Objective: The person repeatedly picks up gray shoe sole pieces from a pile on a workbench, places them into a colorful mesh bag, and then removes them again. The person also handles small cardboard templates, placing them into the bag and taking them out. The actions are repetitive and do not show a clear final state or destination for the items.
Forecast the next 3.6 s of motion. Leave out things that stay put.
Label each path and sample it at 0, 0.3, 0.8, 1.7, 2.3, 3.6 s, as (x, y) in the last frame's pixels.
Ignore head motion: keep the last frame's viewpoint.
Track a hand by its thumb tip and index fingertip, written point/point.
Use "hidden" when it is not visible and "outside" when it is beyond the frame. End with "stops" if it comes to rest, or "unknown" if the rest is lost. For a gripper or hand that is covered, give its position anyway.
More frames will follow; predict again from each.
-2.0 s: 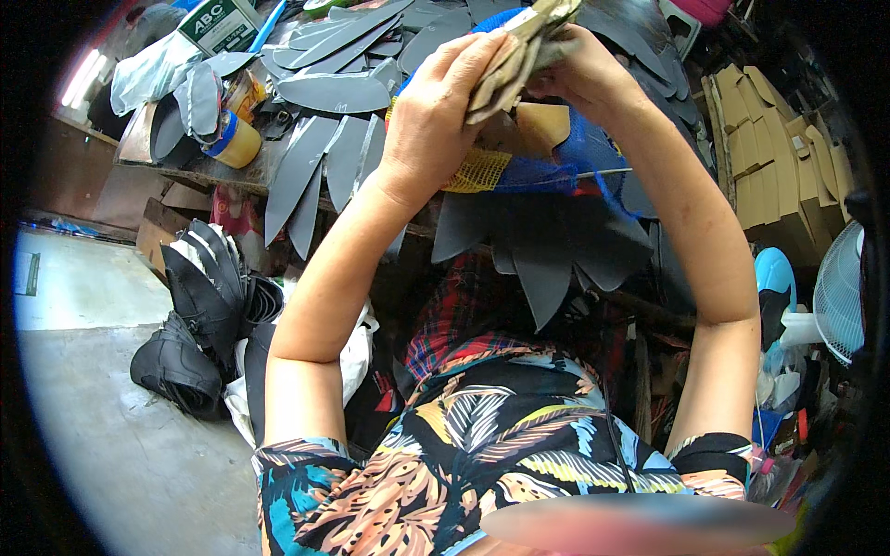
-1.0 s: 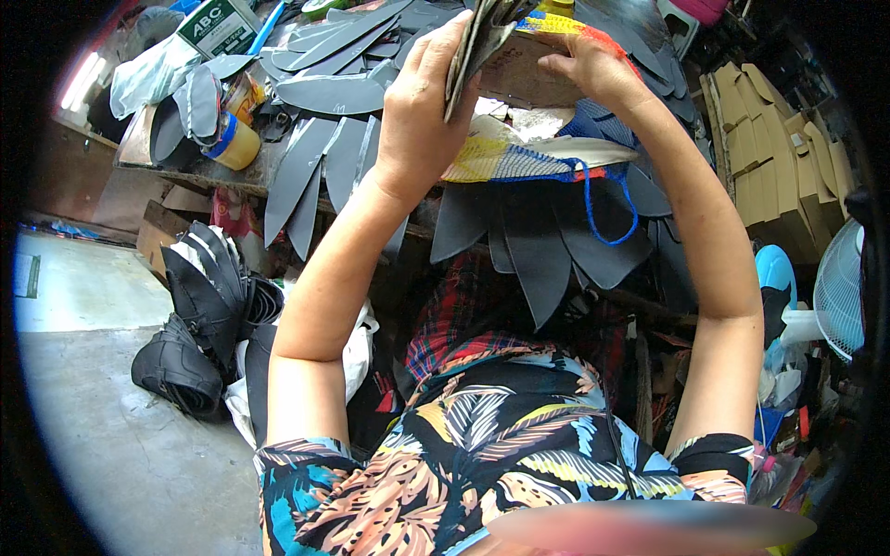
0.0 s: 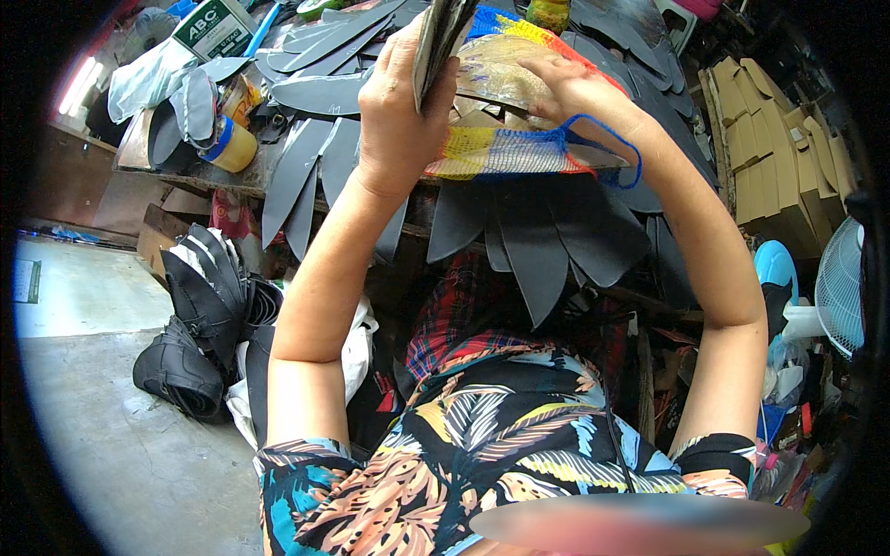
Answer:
colorful mesh bag: (517, 118) (517, 118) (517, 118) (517, 118) (512, 131) (493, 92)
stack of cardboard templates: (441, 44) (438, 45) (451, 46) (554, 146) (536, 155) hidden
leaf-shaped cardboard template: (501, 72) (500, 71) (508, 84) (673, 138) (642, 152) (642, 152)
left hand: (454, 64)/(430, 38) (450, 64)/(424, 35) (459, 69)/(434, 36) (487, 148)/(532, 110) (483, 71)/(511, 41) outside
right hand: (534, 102)/(520, 55) (548, 102)/(529, 59) (543, 110)/(527, 68) (720, 196)/(712, 168) (607, 141)/(608, 101) (598, 228)/(622, 81)

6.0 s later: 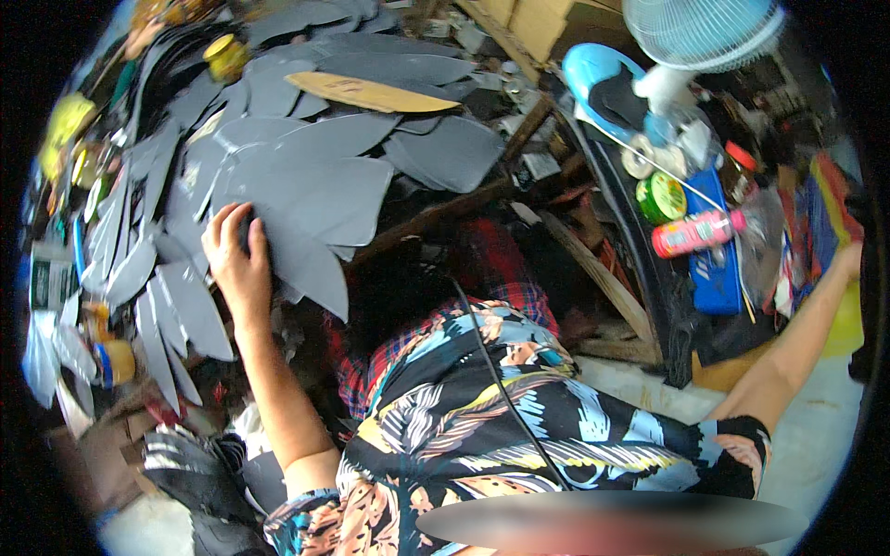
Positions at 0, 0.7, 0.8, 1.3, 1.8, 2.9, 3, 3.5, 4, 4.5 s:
leaf-shaped cardboard template: (373, 93) (373, 93) (373, 93) (354, 87) (348, 73) (316, 170) (315, 172) (309, 165) (311, 157) (285, 163)
gray two-lobed shoe piece: (306, 215) (306, 215) (306, 215) (306, 215) (306, 215) (306, 215) (306, 215) (306, 215) (281, 225) (265, 239)
left hand: (255, 223)/(244, 207) (265, 217)/(252, 204) (266, 216)/(252, 203) (270, 216)/(256, 202) (244, 224)/(234, 207) (229, 213)/(217, 195) (231, 212)/(217, 194) (247, 198)/(224, 181) (259, 194)/(235, 178) (301, 210)/(260, 188)

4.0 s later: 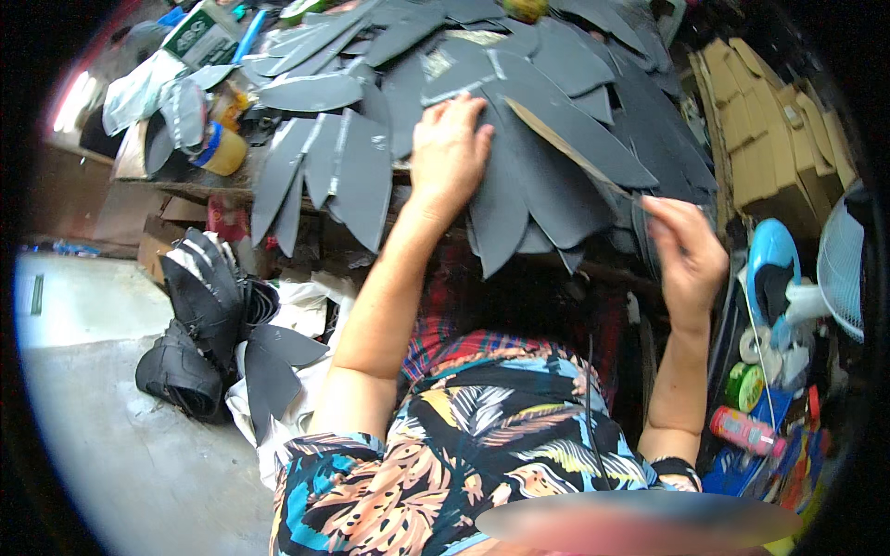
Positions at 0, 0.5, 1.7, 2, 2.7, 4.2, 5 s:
leaf-shaped cardboard template: (567, 149) (534, 131) (537, 147) (540, 144) (622, 137) (569, 129) (529, 126)
gray two-lobed shoe piece: (528, 183) (525, 186) (525, 186) (525, 186) (525, 186) (525, 186) (492, 156)
left hand: (488, 132)/(478, 103) (522, 178)/(502, 130) (508, 185)/(489, 133) (505, 183)/(490, 128) (498, 173)/(478, 124) (489, 179)/(468, 134) (456, 156)/(451, 124)
right hand: (653, 222)/(651, 201) (596, 211)/(588, 189) (598, 208)/(600, 172) (583, 211)/(584, 160) (685, 194)/(684, 157) (597, 215)/(600, 178) (578, 222)/(575, 182)

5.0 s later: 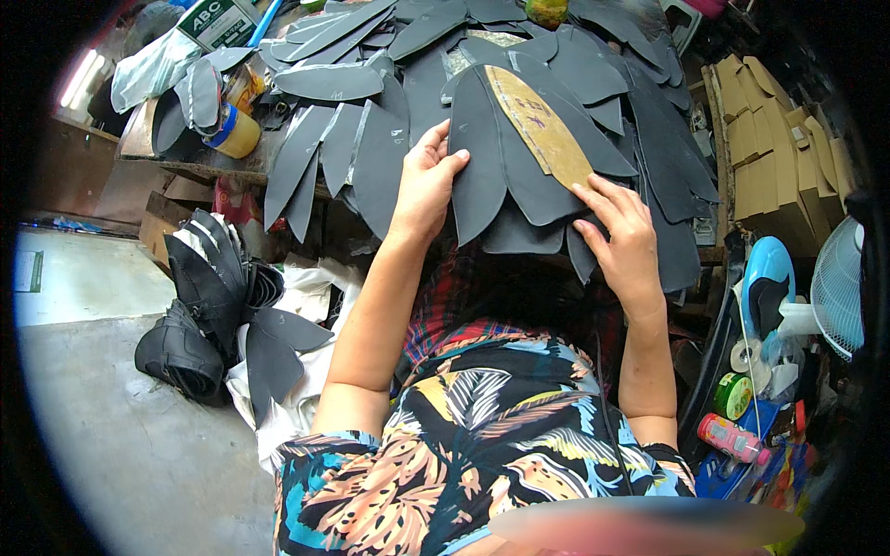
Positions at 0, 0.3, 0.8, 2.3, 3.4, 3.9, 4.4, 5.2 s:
colorful mesh bag: (779, 484) (779, 484) (779, 484) (779, 484) (777, 478) (777, 443) (751, 325) (555, 93)
leaf-shaped cardboard template: (540, 128) (558, 137) (597, 141) (601, 170) (800, 487) (828, 437) hidden (714, 101)
gray two-lobed shoe piece: (503, 156) (505, 152) (488, 159) (533, 216) stops
left hand: (467, 153)/(463, 120) (468, 154)/(458, 117) (430, 161)/(415, 120) (542, 165)/(501, 104) (493, 144)/(507, 114) (487, 145)/(499, 115) (493, 210)/(513, 174) (617, 170)/(624, 123)
right hand: (581, 223)/(581, 184) (596, 217)/(592, 189) (663, 202)/(657, 188) (620, 276)/(612, 259) (803, 486)/(804, 481) unknown

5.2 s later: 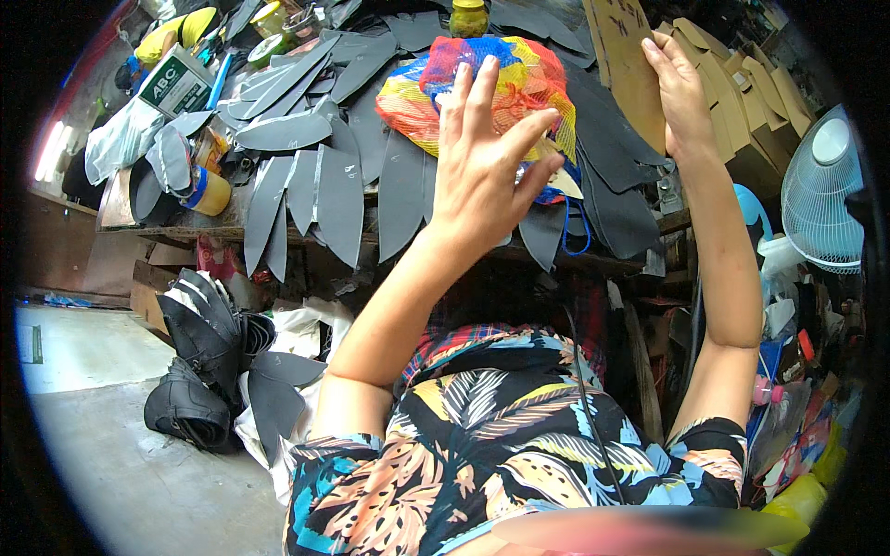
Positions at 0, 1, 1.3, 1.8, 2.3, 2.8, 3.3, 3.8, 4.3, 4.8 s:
leaf-shaped cardboard template: (629, 69) (519, 128) (492, 127) (460, 109) (460, 109) (460, 109) (460, 109) (460, 109) (460, 109) hidden
left hand: (553, 161)/(549, 115) (461, 147)/(470, 96) (453, 155)/(472, 88) (475, 153)/(457, 98) (418, 141)/(397, 80) (468, 144)/(421, 81) (475, 159)/(413, 107) (459, 135)/(471, 108) (435, 121)/(420, 107) (438, 130)/(418, 106)
right hand: (647, 45)/(634, 36) (529, 133)/(500, 93) (503, 122)/(487, 90) (554, 99)/(555, 54) (570, 91)/(566, 47) (569, 104)/(559, 59) (569, 105)/(566, 54) (557, 106)/(551, 55) (517, 119)/(507, 75) (478, 156)/(460, 106)

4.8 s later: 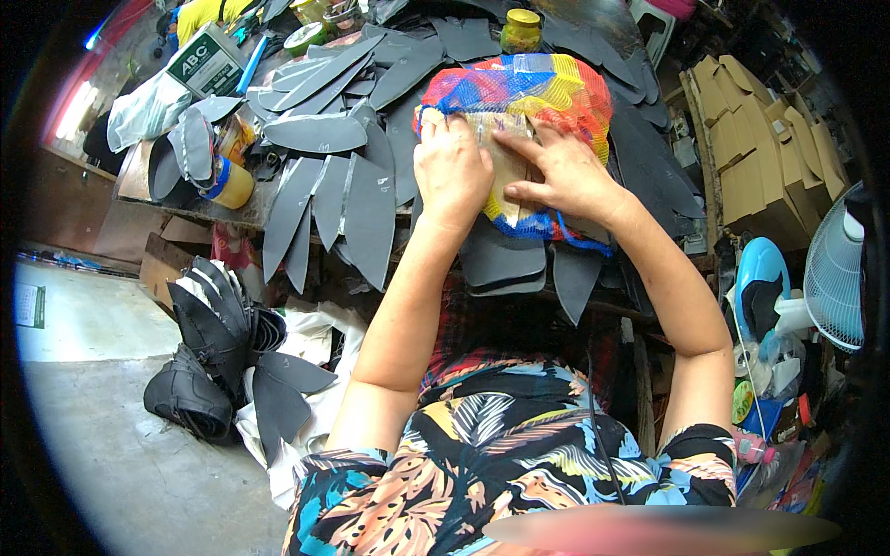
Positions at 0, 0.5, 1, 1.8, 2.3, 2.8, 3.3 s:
pointed cardboard template with writing: hidden (543, 168) (543, 176) (549, 188) (619, 160) (483, 186) (490, 196)
left hand: (476, 150)/(458, 123) (501, 156)/(468, 131) (496, 153)/(465, 128) (492, 154)/(463, 130) (486, 149)/(462, 127) (477, 169)/(449, 134) (476, 157)/(457, 134)
right hand: (513, 182)/(501, 129) (537, 181)/(551, 140) (583, 228)/(557, 193) (599, 253)/(579, 215) (632, 178)/(629, 145) (545, 201)/(536, 183) (564, 214)/(561, 157)

